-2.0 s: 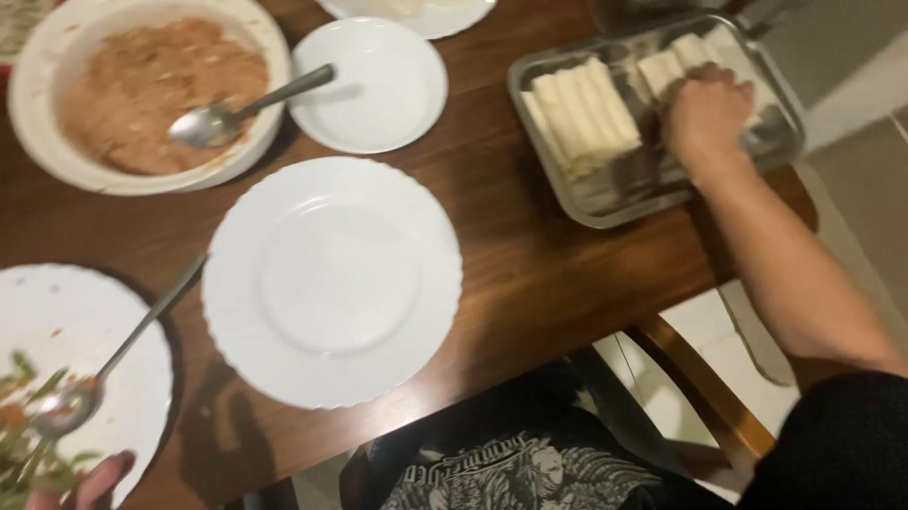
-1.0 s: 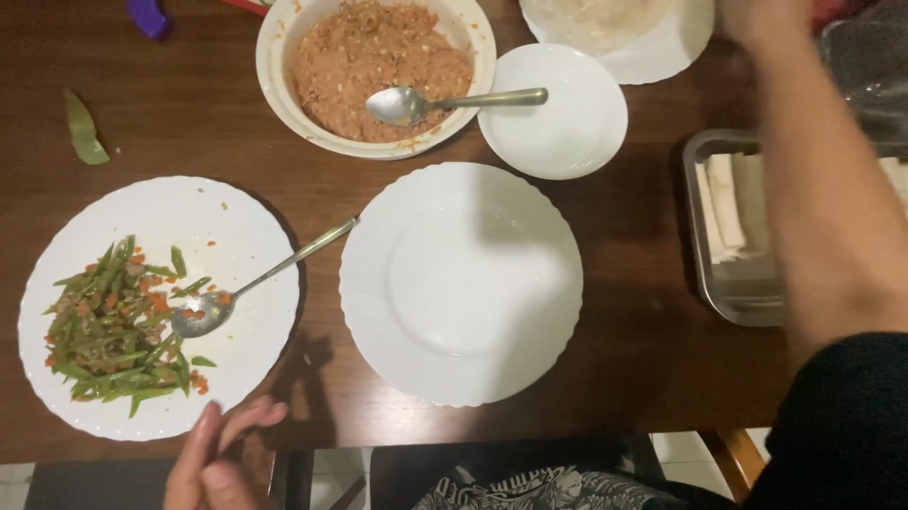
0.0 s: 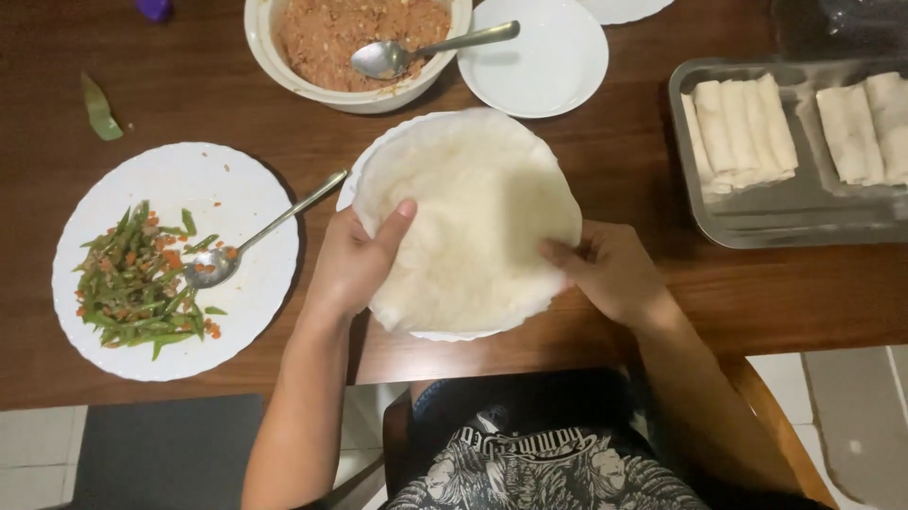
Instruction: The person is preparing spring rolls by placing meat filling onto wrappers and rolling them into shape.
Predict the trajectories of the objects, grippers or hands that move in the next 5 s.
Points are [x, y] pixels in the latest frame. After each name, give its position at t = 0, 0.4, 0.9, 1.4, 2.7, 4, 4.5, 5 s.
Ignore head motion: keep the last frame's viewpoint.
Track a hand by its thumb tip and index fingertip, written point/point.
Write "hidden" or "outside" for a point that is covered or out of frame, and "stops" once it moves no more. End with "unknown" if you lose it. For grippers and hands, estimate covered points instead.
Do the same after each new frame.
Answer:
thin round spring roll wrapper: [471, 224] [486, 216] [479, 226] [474, 216] [483, 209] [526, 237] [528, 247] [519, 253]
thin round spring roll wrapper: [468, 221] [478, 218] [472, 228] [459, 217] [454, 211] [446, 209] [441, 213] [437, 221]
left hand: [416, 202]/[417, 222] [438, 297]/[365, 223] [474, 283]/[456, 249] [544, 265]/[535, 243] [532, 258]/[523, 254] [501, 243]/[506, 246] [509, 251]/[511, 258] [492, 247]/[482, 282]
right hand: [533, 256]/[531, 254] [556, 229]/[552, 238] [578, 239]/[563, 238] [541, 252]/[533, 248] [548, 231]/[536, 243] [550, 248]/[553, 246] [520, 235]/[518, 232] [528, 228]/[519, 219]

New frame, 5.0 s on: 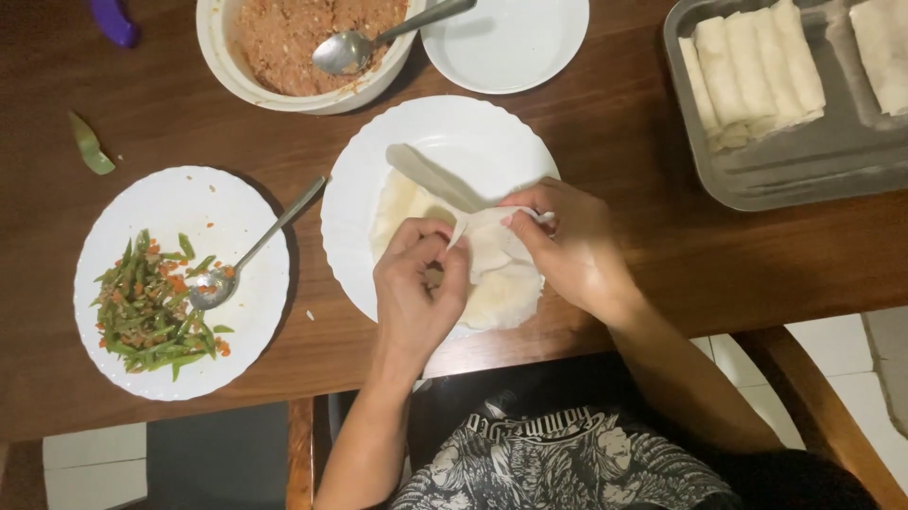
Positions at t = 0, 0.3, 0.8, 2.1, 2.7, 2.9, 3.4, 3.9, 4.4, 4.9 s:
thin round spring roll wrapper: [499, 241] [511, 244] [504, 250] [529, 298] [525, 289] [537, 251] [543, 299] [517, 260] [547, 219] [528, 235]
thin round spring roll wrapper: [426, 210] [423, 205] [440, 211] [476, 300] [469, 290] [480, 279] [491, 316] [463, 256] [455, 244] [475, 229]
left hand: [466, 241]/[460, 277] [476, 246]/[472, 280] [453, 243]/[456, 284] [477, 256]/[472, 257] [476, 225]/[457, 227] [460, 220]/[458, 240] [487, 247]/[487, 257] [439, 249]/[421, 231] [401, 205]/[407, 219] [470, 232]/[486, 234]
right hand: [509, 212]/[499, 202] [510, 233]/[490, 187] [499, 203]/[496, 200] [505, 209]/[494, 199] [503, 214]/[509, 227] [543, 188]/[532, 188] [499, 230]/[495, 192] [517, 197]/[520, 198] [576, 165]/[571, 177] [492, 280]/[512, 152]

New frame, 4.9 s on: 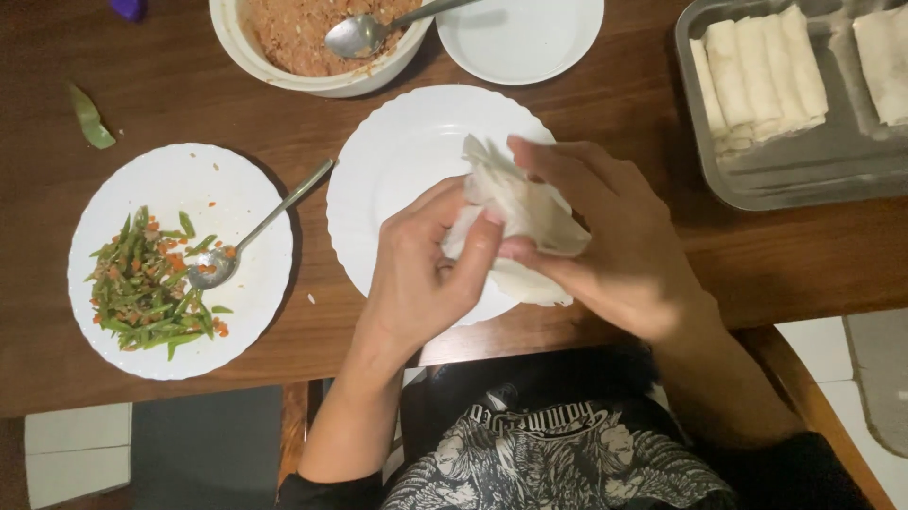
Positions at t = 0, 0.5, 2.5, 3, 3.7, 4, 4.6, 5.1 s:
thin round spring roll wrapper: [542, 220] [586, 234] [612, 246] [597, 277] [629, 170] [738, 163] [429, 250] [429, 250]
thin round spring roll wrapper: [490, 213] [492, 226] [484, 250] [508, 303] [415, 237] [200, 357] [171, 439] [550, 129]
left hand: [486, 215]/[500, 218] [451, 212]/[413, 258] [481, 201]/[462, 211] [553, 265]/[515, 198] [331, 254]/[344, 262] [100, 357]/[100, 339] [145, 420]/[112, 387] [365, 167]/[398, 147]
right hand: [503, 265]/[531, 137] [584, 144]/[567, 179] [653, 196]/[600, 197] [533, 231]/[537, 236] [692, 100]/[717, 119] [772, 83]/[783, 86] [508, 144]/[528, 111] [575, 125]/[567, 97]

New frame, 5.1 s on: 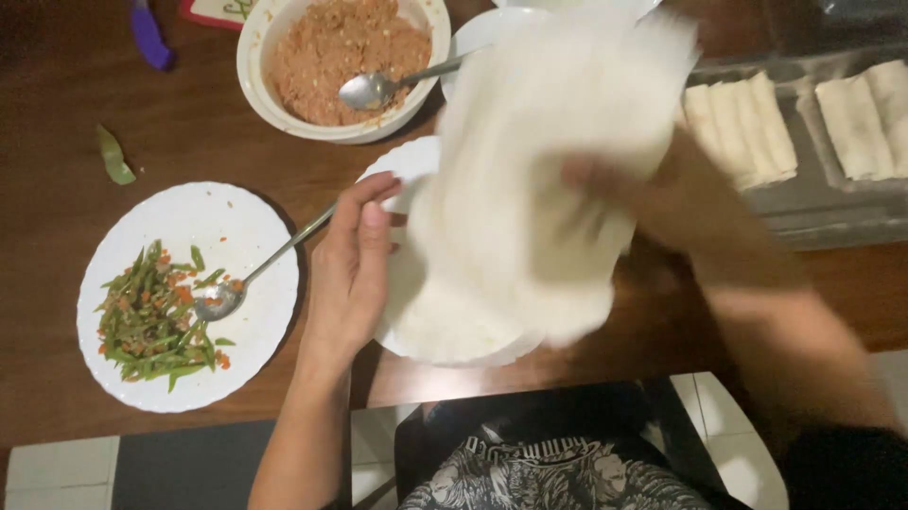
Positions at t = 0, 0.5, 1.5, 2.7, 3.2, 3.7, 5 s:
thin round spring roll wrapper: [447, 315] [447, 315] [452, 274] [460, 234] stops
thin round spring roll wrapper: [546, 177] hidden hidden outside outside outside hidden
metal spoon: [404, 81] [404, 81] [404, 81] [404, 81] [342, 57] [374, 103] [504, 275]
portion of meat filling: hidden hidden hidden hidden hidden [334, 117] [468, 291]
left hand: [379, 211]/[408, 193] [373, 236]/[364, 226] [380, 268]/[370, 263] [358, 267]/[354, 249] [349, 176]/[314, 143] [365, 168]/[315, 130] [443, 299]/[466, 294]

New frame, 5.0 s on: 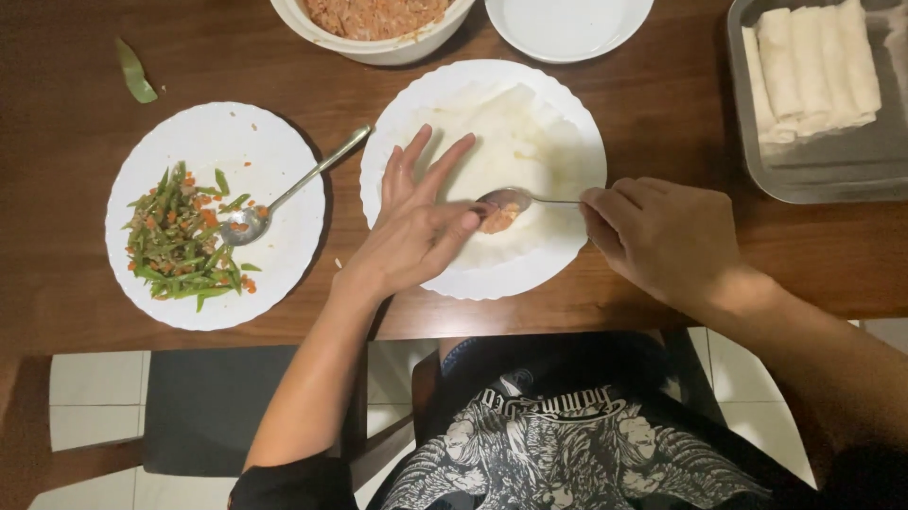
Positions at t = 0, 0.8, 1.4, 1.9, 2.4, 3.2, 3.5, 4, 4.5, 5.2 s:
metal spoon: [539, 200] [467, 95] [409, 11] stops
portion of meat filling: [498, 218] [494, 217] [486, 218] [484, 214] [482, 213] [480, 215] [490, 214] [487, 216] [486, 215] [496, 214]
left hand: [473, 220]/[494, 224] [475, 219]/[474, 215] [485, 237]/[484, 197] [490, 233]/[476, 199] [473, 230]/[466, 197] [485, 242]/[474, 202] [470, 224]/[464, 223] [463, 226]/[463, 222] [465, 228]/[459, 209] [481, 219]/[484, 206]

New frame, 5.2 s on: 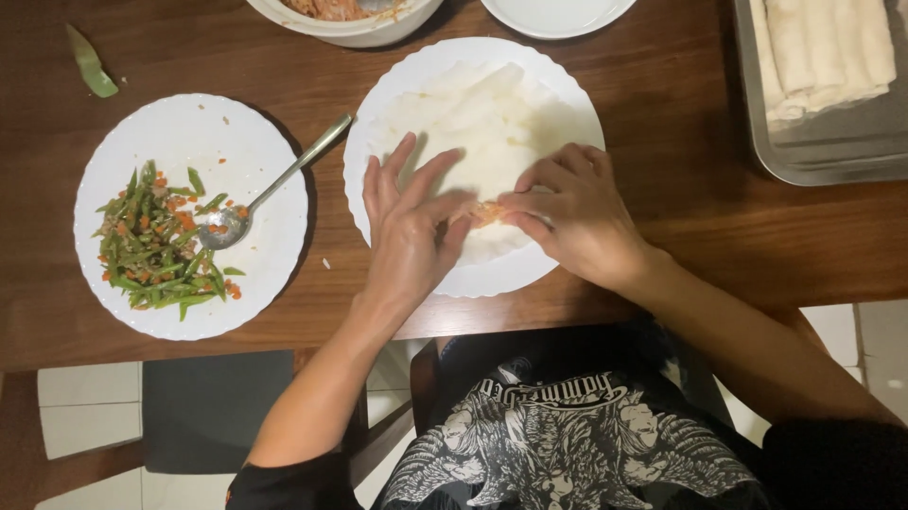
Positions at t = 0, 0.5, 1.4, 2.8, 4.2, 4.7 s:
portion of meat filling: [485, 214] [479, 215] [486, 213] [466, 217] [473, 194] [491, 203]
left hand: [469, 219]/[472, 205] [451, 231]/[443, 209] [484, 238]/[470, 197] [430, 261]/[436, 217] [454, 186]/[442, 132] [475, 214]/[480, 199]
right hand: [512, 215]/[509, 209] [523, 212]/[525, 212] [541, 195]/[506, 200] [521, 225]/[525, 235] [505, 205]/[484, 128] [515, 211]/[486, 138]

